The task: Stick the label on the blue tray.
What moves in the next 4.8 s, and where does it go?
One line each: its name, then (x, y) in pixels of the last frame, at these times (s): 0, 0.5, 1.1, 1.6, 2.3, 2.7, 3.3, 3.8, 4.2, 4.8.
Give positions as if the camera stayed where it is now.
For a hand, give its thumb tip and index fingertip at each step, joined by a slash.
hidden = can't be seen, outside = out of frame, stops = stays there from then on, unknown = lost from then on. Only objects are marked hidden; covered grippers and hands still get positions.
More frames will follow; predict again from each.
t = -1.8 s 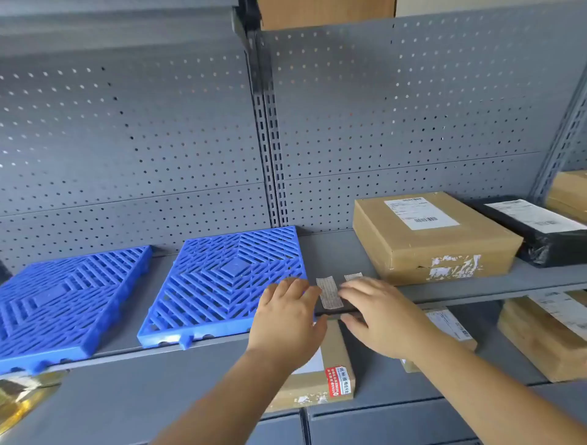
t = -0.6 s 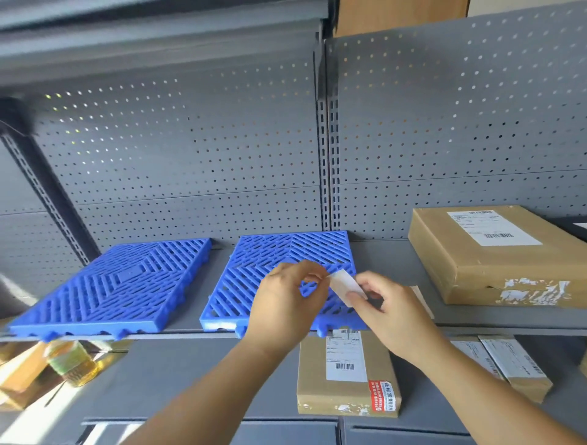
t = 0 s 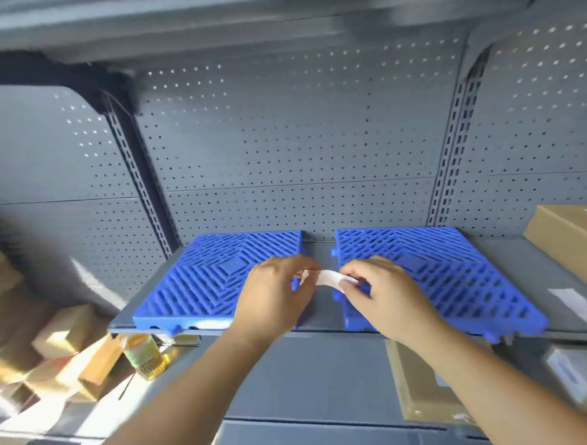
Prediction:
white paper label: (330, 278) (226, 291) (214, 308) (215, 308) stops
white paper label: (572, 302) (572, 302) (572, 302) (572, 302) (572, 302) (572, 302) (572, 302) (572, 302) (572, 302) (550, 302)
left hand: (312, 274)/(317, 273) (204, 291)/(212, 289) (190, 314)/(195, 315) (189, 314)/(193, 316) (221, 301)/(223, 289) (309, 294)/(306, 276) (546, 309)/(530, 287) outside outside (567, 295)/(571, 291)
right hand: (345, 284)/(345, 286) (250, 292)/(247, 299) (227, 318)/(231, 323) (232, 315)/(233, 323) (259, 305)/(264, 294) (344, 293)/(349, 281) outside/(582, 289) outside outside outside

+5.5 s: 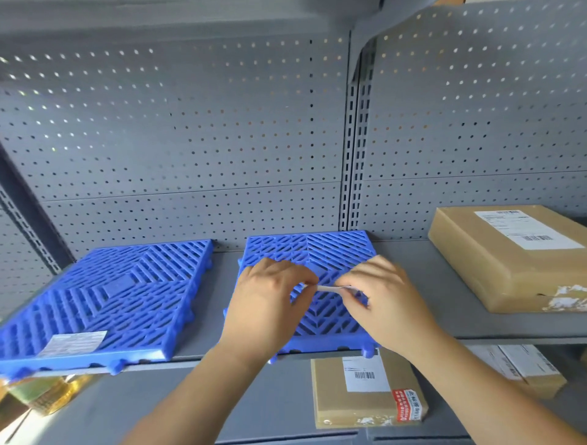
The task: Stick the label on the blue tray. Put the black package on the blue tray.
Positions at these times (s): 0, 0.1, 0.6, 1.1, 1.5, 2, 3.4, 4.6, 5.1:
white paper label: (328, 288) (324, 294) (314, 319) (318, 326) stops
left hand: (310, 288)/(314, 283) (302, 294)/(305, 294) (291, 322)/(294, 324) (301, 335)/(297, 337) (301, 334)/(297, 335) (302, 341)/(299, 326) outside outside outside
right hand: (344, 291)/(343, 296) (339, 296)/(336, 300) (339, 324)/(332, 328) (339, 337)/(338, 343) (339, 343)/(334, 339) (356, 328)/(358, 296) outside unknown

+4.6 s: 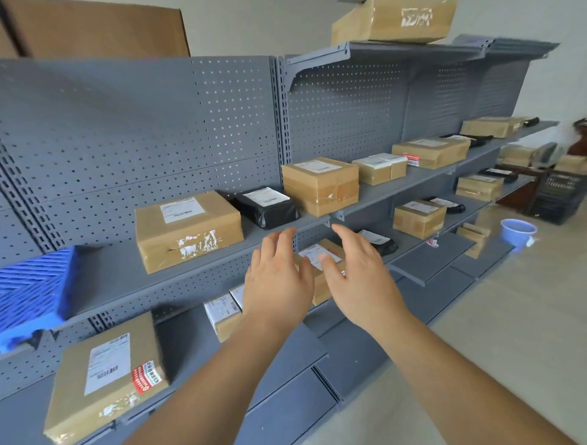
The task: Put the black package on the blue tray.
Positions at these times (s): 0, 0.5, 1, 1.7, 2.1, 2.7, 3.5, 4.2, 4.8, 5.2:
black package with white label: (264, 206) (264, 206) (266, 200) (274, 203) (273, 179) (149, 182) outside outside outside outside
left hand: (301, 258)/(291, 228) (279, 209)/(265, 194) (274, 199)/(256, 191) (274, 202)/(268, 200) (278, 182)/(257, 173) (155, 197)/(140, 176) outside outside outside outside
right hand: (325, 253)/(333, 223) (290, 199)/(294, 187) (284, 193)/(286, 186) (291, 201)/(284, 196) (295, 181)/(288, 171) (184, 187)/(171, 171) outside outside outside outside

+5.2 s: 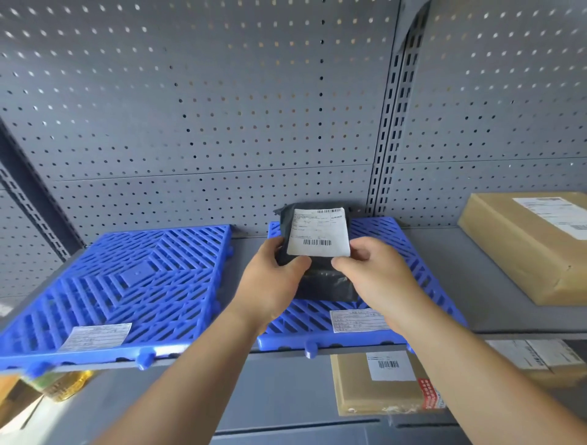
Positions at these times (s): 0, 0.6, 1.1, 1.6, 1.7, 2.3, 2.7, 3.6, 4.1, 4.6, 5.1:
black package with white label: (317, 250) (308, 251) (298, 240) stops
left hand: (304, 256)/(291, 239) (296, 261)/(278, 235) (350, 257)/(337, 220) outside outside unknown
right hand: (335, 259)/(336, 251) (326, 254)/(337, 231) (378, 254)/(389, 220) outside outside unknown

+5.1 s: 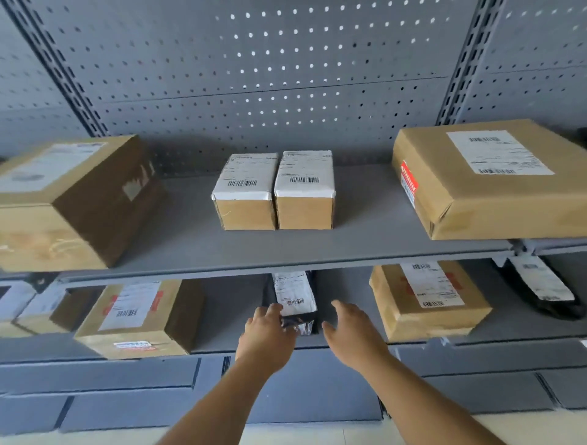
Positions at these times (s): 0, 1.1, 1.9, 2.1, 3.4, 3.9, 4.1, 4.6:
crinkled black package with white label: (293, 299) (292, 297) (276, 309) (264, 315) outside outside outside outside
left hand: (289, 322)/(281, 304) (281, 310)/(279, 304) (256, 317)/(258, 302) (244, 329)/(243, 311) outside unknown
right hand: (325, 317)/(335, 298) (307, 304)/(308, 296) (295, 307)/(296, 292) (283, 316)/(283, 301) outside outside outside outside

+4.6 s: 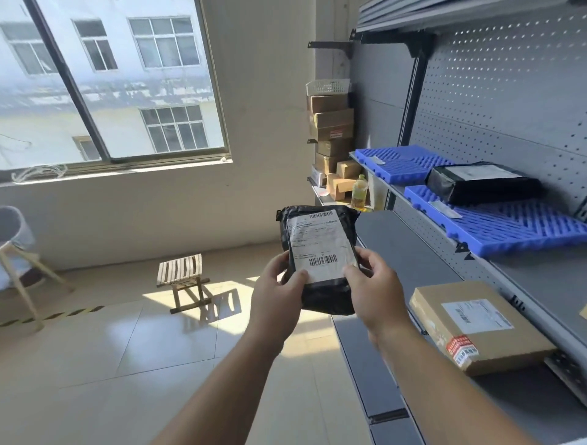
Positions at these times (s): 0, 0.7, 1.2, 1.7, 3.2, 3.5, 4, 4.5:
crinkled black package with white label: (320, 256) (405, 163) (505, 157) (506, 177) (486, 178) hidden hidden hidden
left hand: (304, 275)/(304, 253) (392, 174)/(394, 164) (491, 171)/(504, 168) (502, 195)/(510, 192) outside outside unknown
right hand: (349, 261)/(349, 247) (429, 184)/(442, 172) (534, 188)/(558, 180) (528, 209)/(559, 208) outside unknown

